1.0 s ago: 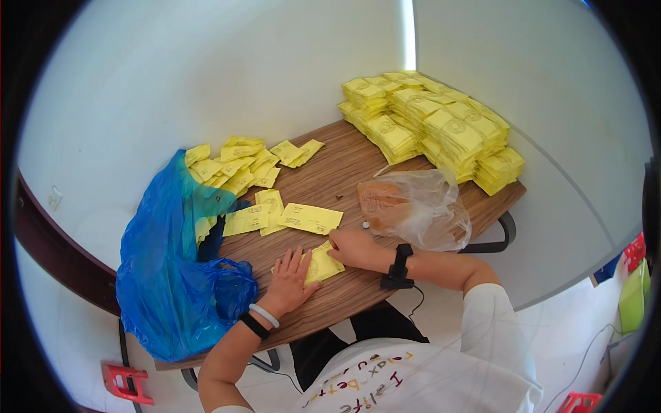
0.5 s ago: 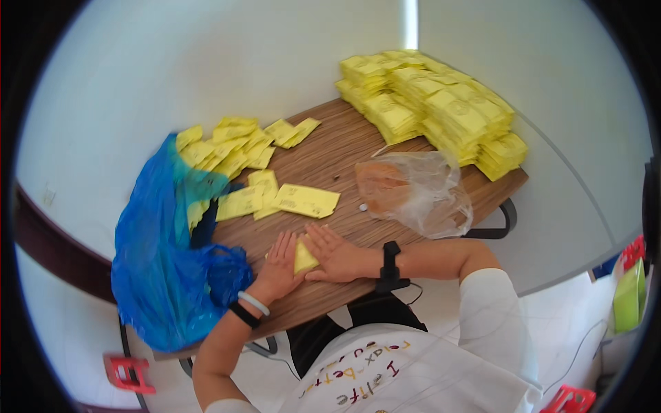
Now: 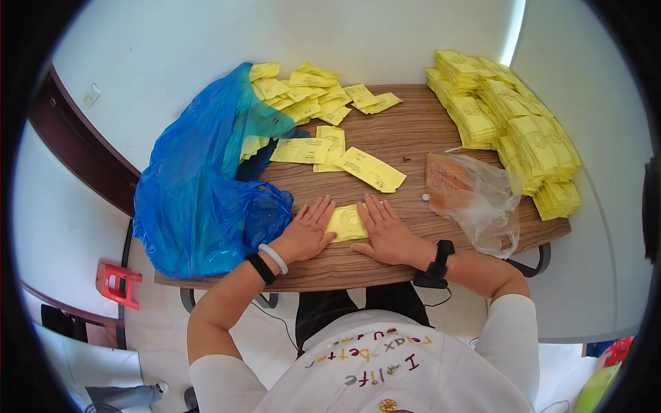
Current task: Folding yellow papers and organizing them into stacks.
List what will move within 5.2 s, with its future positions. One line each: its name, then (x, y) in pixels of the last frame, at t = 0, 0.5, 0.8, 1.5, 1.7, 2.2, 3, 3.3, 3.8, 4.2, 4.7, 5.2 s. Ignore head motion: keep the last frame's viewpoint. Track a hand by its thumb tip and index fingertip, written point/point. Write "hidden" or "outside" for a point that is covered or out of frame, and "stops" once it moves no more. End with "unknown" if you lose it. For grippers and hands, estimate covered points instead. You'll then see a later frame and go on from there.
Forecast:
yellow printed paper: (301, 151) (301, 151) (305, 151) (303, 133) (318, 148) (353, 205) (359, 217) (358, 220) stops
yellow printed paper: (371, 169) (371, 169) (371, 169) (371, 169) (371, 169) (371, 169) (371, 169) (371, 169) (371, 169) (371, 170) (382, 158) (379, 178)
left hand: (334, 234)/(331, 202) (325, 199)/(320, 171) (303, 165)/(303, 138) (296, 141)/(292, 134) (317, 142)/(317, 146) (354, 193)/(347, 192) (358, 225)/(362, 195) (360, 226)/(363, 195) (357, 219)/(360, 194) (351, 186)/(357, 174) (370, 155)/(371, 150) (383, 162)/(378, 161)

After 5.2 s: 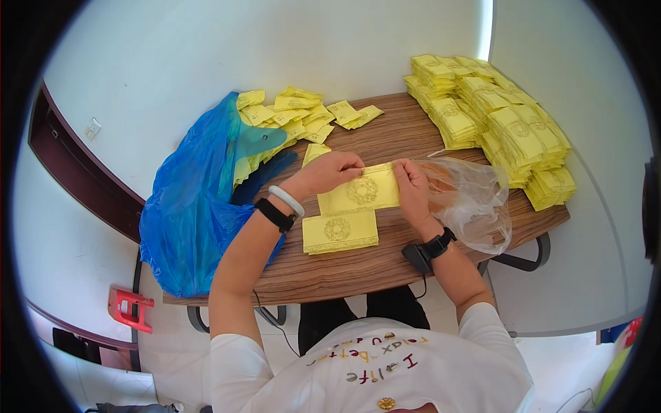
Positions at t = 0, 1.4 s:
yellow printed paper: (359, 189) (321, 187)
left hand: (362, 174)/(359, 173) (301, 174)/(311, 174)
right hand: (394, 165)/(388, 167) (363, 198)/(362, 199)

